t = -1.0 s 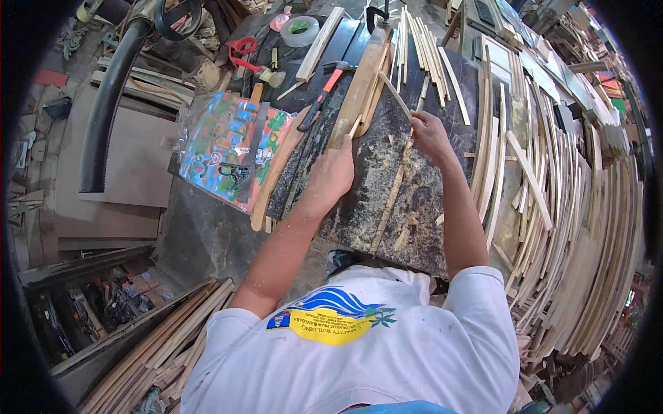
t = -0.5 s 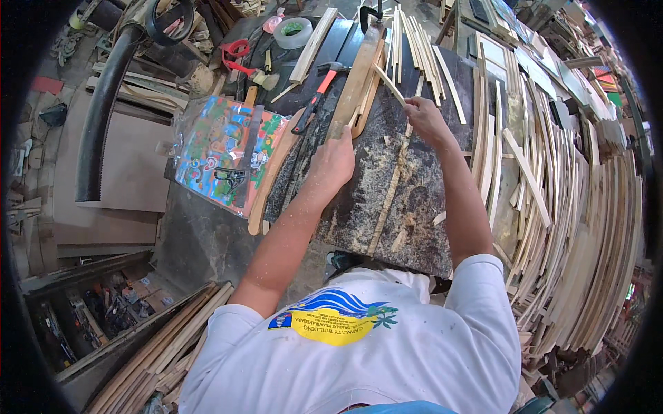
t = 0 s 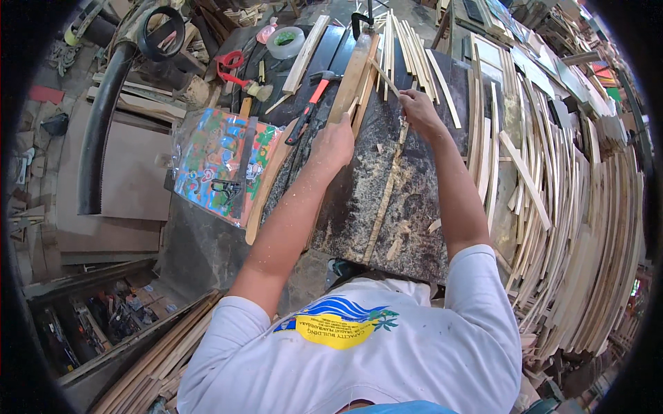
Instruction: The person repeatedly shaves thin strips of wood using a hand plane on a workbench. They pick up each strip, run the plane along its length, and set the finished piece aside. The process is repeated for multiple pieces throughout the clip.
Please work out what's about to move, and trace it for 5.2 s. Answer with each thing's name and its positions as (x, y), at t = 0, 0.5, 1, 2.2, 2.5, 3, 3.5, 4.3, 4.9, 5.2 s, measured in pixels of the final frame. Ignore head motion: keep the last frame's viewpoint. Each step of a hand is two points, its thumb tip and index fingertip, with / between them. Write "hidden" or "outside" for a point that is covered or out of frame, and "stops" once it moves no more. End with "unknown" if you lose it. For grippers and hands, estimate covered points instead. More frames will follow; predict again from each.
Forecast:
curved wooden push stick: (387, 81) (408, 90) (425, 125) (425, 125) (425, 125) (425, 125) (425, 125) (425, 125) (406, 129) (373, 161)
short notched wooden push stick: (351, 109) (379, 63) (399, 151) (390, 194) (370, 209) (291, 232) (288, 251) (319, 209) (320, 207) (322, 203)
thin pale wood strip: (379, 57) (397, 47) hidden hidden hidden hidden hidden hidden hidden hidden
thin pale wood strip: (526, 178) (526, 178) (525, 180) (532, 191) (521, 221) (345, 179) (341, 157) (341, 148) (340, 150) (344, 146)
left hand: (343, 132)/(342, 118) (363, 88)/(366, 66) (372, 177)/(381, 151) (362, 226)/(370, 196) (345, 243)/(352, 213) (286, 273)/(280, 242) (281, 288)/(275, 260) (311, 250)/(309, 221) stops
right hand: (400, 96)/(397, 96) (408, 121)/(415, 118) (525, 197)/(531, 195) (526, 209)/(532, 202) (515, 235)/(515, 221) (340, 217)/(346, 199) (336, 184)/(343, 175) (341, 160)/(347, 156) (421, 155)/(427, 149) (389, 187)/(389, 177)

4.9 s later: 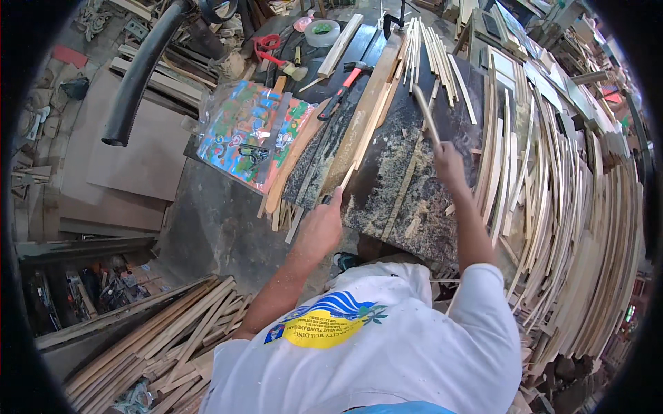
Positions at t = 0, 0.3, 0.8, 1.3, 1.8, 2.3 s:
curved wooden push stick: (428, 119) (399, 141) (404, 122) (411, 98) (413, 89) (414, 73)
short notched wooden push stick: (346, 179) (348, 176) (356, 157) (366, 131) (372, 116) (378, 96)
thin pale wood strip: (371, 125) (374, 123) (378, 111) (388, 90) (393, 77) (401, 59)
left hand: (333, 218)/(334, 191) (334, 216)/(335, 188) (342, 193)/(343, 169) (354, 160)/(353, 140) (361, 141)/(360, 125) (368, 116)/(368, 104)
right hand: (440, 145)/(444, 141) (411, 169)/(410, 161) (418, 148)/(412, 147) (423, 120)/(417, 119) (424, 108)/(421, 106) (423, 90)/(420, 91)

